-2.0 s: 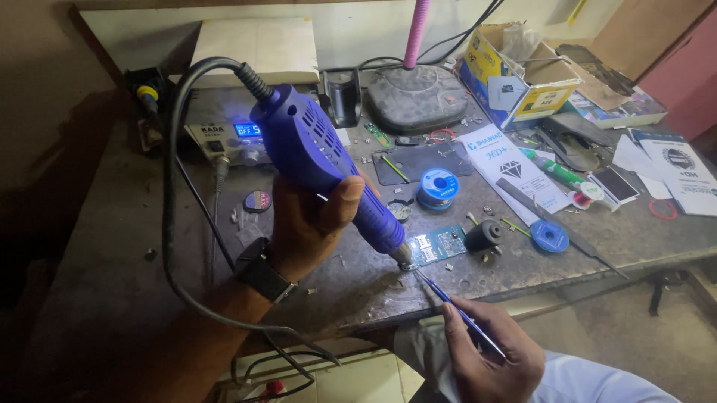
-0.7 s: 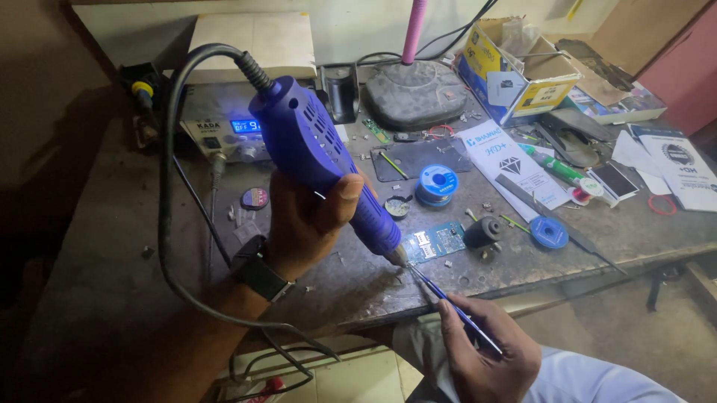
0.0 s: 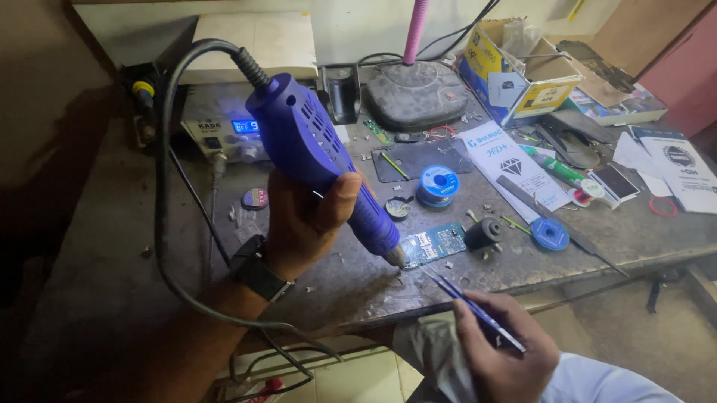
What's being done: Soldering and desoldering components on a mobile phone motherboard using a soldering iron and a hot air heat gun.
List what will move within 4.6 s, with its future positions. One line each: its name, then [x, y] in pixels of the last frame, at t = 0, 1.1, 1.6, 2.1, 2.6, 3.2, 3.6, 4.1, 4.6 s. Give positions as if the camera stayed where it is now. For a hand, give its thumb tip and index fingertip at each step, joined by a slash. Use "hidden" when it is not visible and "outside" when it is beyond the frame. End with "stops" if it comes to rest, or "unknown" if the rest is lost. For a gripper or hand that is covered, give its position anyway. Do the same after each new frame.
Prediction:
purple hot air gun: [318, 159] [304, 153] [312, 158] [315, 161] [316, 168] stops
blue tweezers: [475, 310] [497, 299] [505, 300] [499, 298] [490, 300] [489, 301] [485, 301] stops
left hand: [357, 183]/[348, 167] [348, 174]/[342, 168] [357, 184]/[345, 161] [360, 187]/[361, 186] [363, 192]/[361, 184] [367, 195]/[366, 193] [367, 195]/[365, 191] [364, 194]/[364, 189] [363, 191]/[358, 181]
right hand: [462, 305]/[471, 292] [495, 312]/[497, 294] [497, 308]/[502, 293] [492, 305]/[499, 288] [484, 305]/[490, 289] [484, 306]/[490, 291] [479, 307]/[487, 290] stops

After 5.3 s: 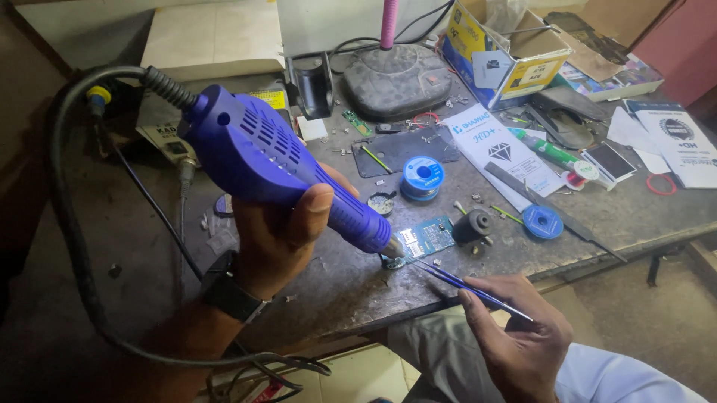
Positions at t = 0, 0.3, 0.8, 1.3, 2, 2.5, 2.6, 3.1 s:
blue tweezers: [473, 291] [472, 290] [473, 289] [472, 288] [470, 293] [467, 294] [462, 298] [453, 307]
left hand: [331, 192]/[329, 178] [329, 191]/[327, 177] [329, 188]/[327, 177] [329, 187]/[329, 178] [329, 187]/[320, 165] [329, 185]/[329, 175] [326, 184]/[330, 180] [327, 183]/[316, 162]
right hand: [467, 295]/[472, 279] [466, 295]/[472, 279] [466, 293]/[472, 276] [467, 293]/[472, 276] [464, 299]/[473, 280] [460, 300]/[469, 280] [457, 303]/[468, 284] [446, 310]/[460, 294]

